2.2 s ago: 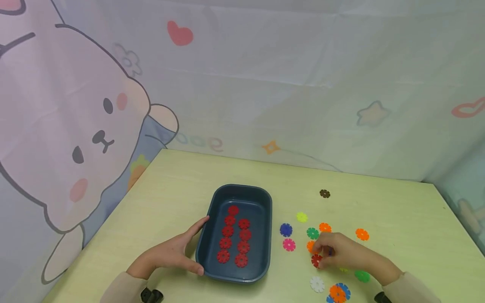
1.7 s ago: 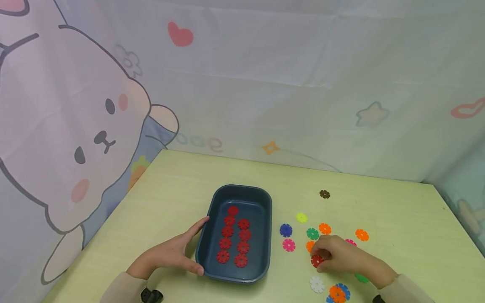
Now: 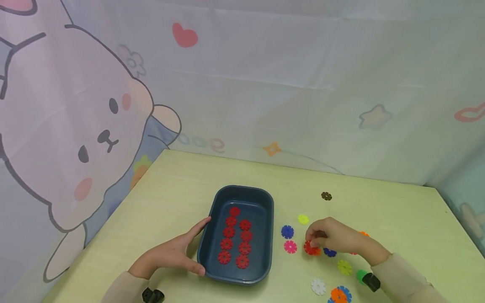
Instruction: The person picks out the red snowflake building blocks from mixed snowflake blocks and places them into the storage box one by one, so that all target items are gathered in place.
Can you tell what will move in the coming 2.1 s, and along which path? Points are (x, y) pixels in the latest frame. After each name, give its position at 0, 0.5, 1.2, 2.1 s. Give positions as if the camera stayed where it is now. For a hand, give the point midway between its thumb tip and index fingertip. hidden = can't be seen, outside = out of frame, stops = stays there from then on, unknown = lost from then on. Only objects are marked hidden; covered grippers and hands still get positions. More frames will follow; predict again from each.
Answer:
red snowflake block: (311, 247) (287, 219) (250, 205) hidden
right hand: (304, 238) (282, 212) (247, 199) unknown

